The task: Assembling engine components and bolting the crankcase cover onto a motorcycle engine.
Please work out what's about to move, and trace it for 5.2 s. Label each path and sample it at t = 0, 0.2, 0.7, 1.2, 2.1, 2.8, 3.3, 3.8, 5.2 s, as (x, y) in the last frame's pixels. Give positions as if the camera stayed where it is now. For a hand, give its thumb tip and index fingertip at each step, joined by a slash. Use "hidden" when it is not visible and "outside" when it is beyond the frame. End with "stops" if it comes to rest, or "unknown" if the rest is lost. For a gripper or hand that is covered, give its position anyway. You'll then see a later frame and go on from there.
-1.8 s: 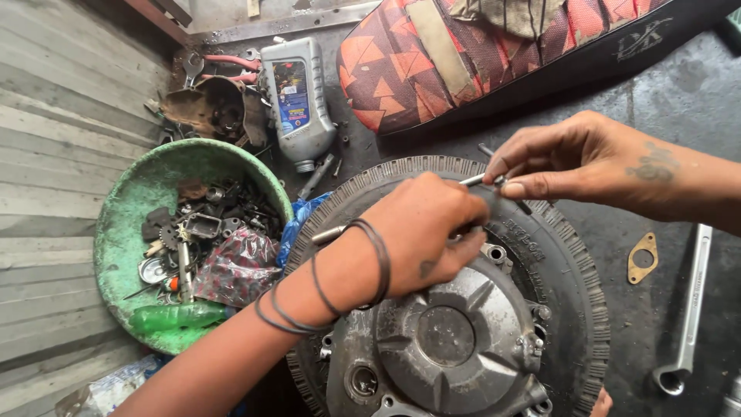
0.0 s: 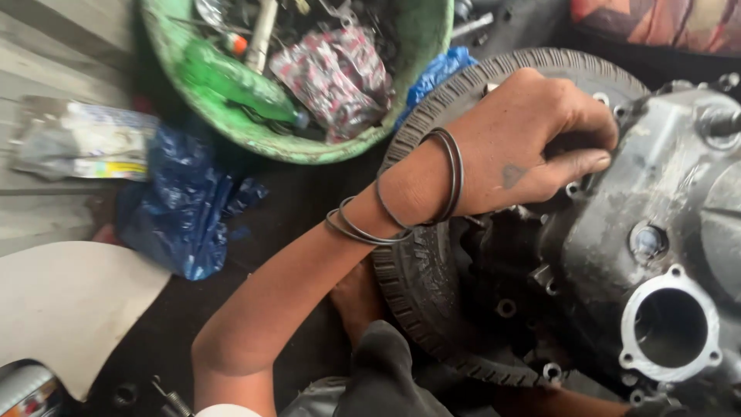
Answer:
long steel bolt: hidden hidden hidden (507, 188) (570, 204) (520, 194) (515, 216) (529, 233) (504, 238)
left hand: (606, 156)/(611, 142) (593, 157)/(597, 149) (575, 211)/(588, 194) (503, 201)/(519, 178) (557, 220)/(566, 196) (511, 206)/(529, 184) (516, 234)/(523, 210) (536, 248)/(536, 213) (498, 244)/(503, 227)
right hand: outside/(707, 261) (707, 309)/(668, 303) (462, 282)/(445, 272) (356, 241)/(346, 227) (458, 213)/(464, 209) (687, 195)/(697, 195) (647, 124)/(643, 125) outside/(723, 106) (681, 124)/(699, 120)

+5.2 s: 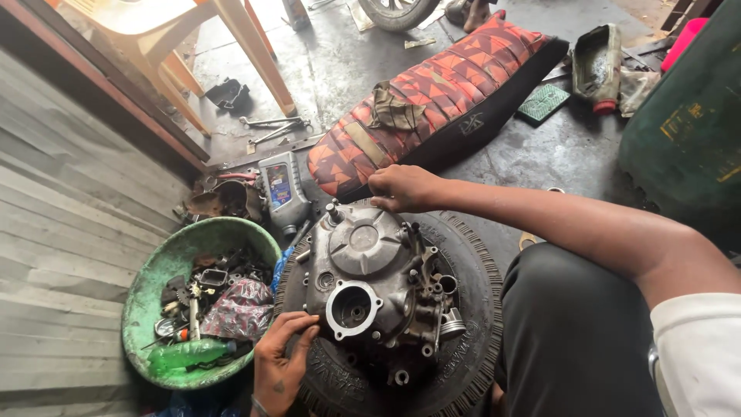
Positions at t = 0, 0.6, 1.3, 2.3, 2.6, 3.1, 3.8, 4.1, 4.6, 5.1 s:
left hand: (315, 328)/(314, 317) (310, 330)/(309, 318) (301, 335)/(317, 320) (310, 335)/(318, 325) (327, 344)/(321, 319) (314, 331)/(312, 324) (324, 336)/(317, 332) (314, 344)/(302, 326) (303, 329)/(293, 327) (303, 325)/(290, 326)
right hand: (374, 205)/(384, 195) (375, 207)/(378, 196) (389, 210)/(382, 202) (390, 208)/(384, 205) (379, 210)/(390, 204) (384, 215)/(383, 206) (372, 210)/(395, 209) (393, 209)/(385, 201) (383, 209)/(379, 204) (371, 210)/(394, 206)

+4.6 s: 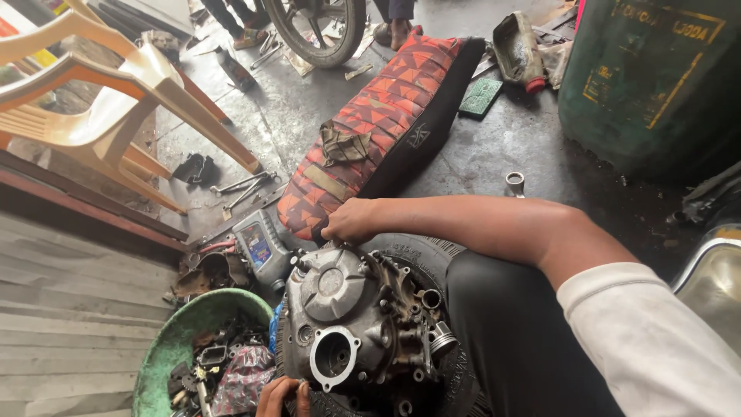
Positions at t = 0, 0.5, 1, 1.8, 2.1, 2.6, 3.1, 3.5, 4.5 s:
left hand: (304, 381)/(295, 382) (306, 378)/(294, 382) (306, 373)/(299, 393) (316, 381)/(304, 384) (300, 399)/(307, 374) (314, 374)/(302, 389) (317, 381)/(313, 378) (316, 375)/(307, 396) (333, 385)/(319, 391)
right hand: (344, 243)/(340, 239) (331, 248)/(353, 237) (338, 248)/(344, 242) (343, 249)/(350, 241) (344, 249)/(350, 241) (345, 248)/(351, 239) (346, 248)/(352, 242) (348, 248)/(351, 241) (363, 246)/(367, 243)

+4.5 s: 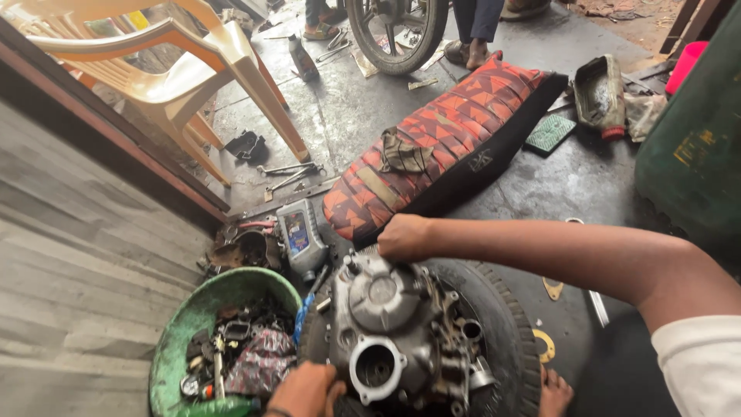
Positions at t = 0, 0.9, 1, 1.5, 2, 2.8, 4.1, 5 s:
left hand: (339, 383)/(324, 385) (342, 376)/(325, 385) (339, 374)/(325, 380) (324, 393)/(335, 377) (318, 399)/(328, 385) (338, 384)/(329, 388) (341, 377)/(331, 385) (341, 387)/(324, 387)
right hand: (398, 252)/(403, 250) (394, 251)/(389, 244) (393, 246)/(387, 241) (401, 252)/(395, 249) (381, 251)/(400, 252) (387, 252)/(393, 250) (394, 243)/(387, 242) (395, 245)/(389, 244)

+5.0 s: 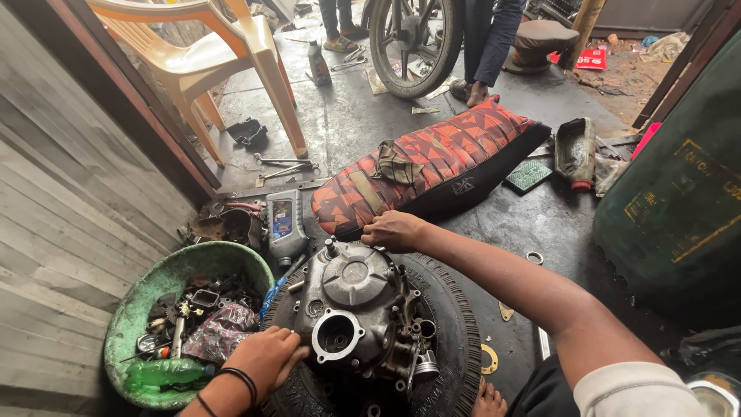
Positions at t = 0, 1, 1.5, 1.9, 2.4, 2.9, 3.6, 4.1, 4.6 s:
left hand: (305, 354)/(289, 352) (303, 353)/(292, 352) (302, 345)/(289, 368) (302, 348)/(290, 366) (302, 355)/(289, 358) (304, 352)/(290, 356) (281, 297)/(271, 306) (339, 249)/(340, 241) (348, 227)/(365, 235)
right hand: (378, 242)/(373, 240) (375, 240)/(374, 240) (379, 243)/(372, 240) (383, 246)/(371, 242) (381, 252)/(379, 250) (373, 247)/(383, 244) (428, 211)/(430, 209) (341, 241)/(336, 228) (339, 209)/(340, 207)

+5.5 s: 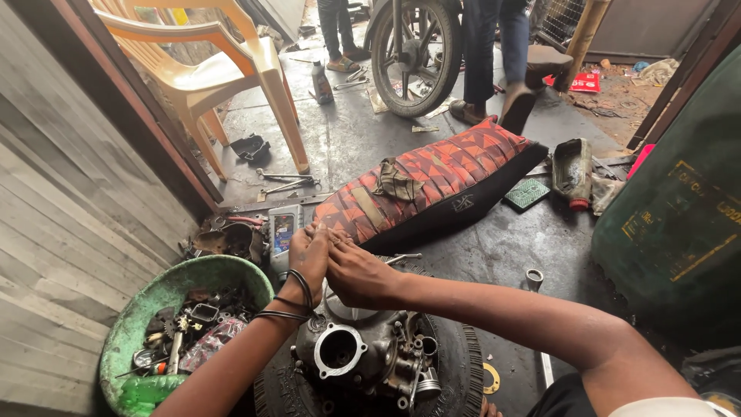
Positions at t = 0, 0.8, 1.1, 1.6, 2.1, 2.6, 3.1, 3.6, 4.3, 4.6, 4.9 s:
left hand: (321, 223)/(333, 232) (317, 237)/(332, 247) (332, 245)/(340, 261) (338, 242)/(345, 244) (330, 261)/(319, 264) (358, 278)/(343, 258) (391, 327)/(359, 261) stops
right hand: (332, 278)/(318, 249) (349, 279)/(327, 266) (355, 276)/(344, 271) (355, 269)/(347, 264) (406, 231)/(405, 228) (401, 240)/(410, 228) (411, 247)/(423, 234) (414, 246)/(426, 237) (419, 244)/(432, 239) stops

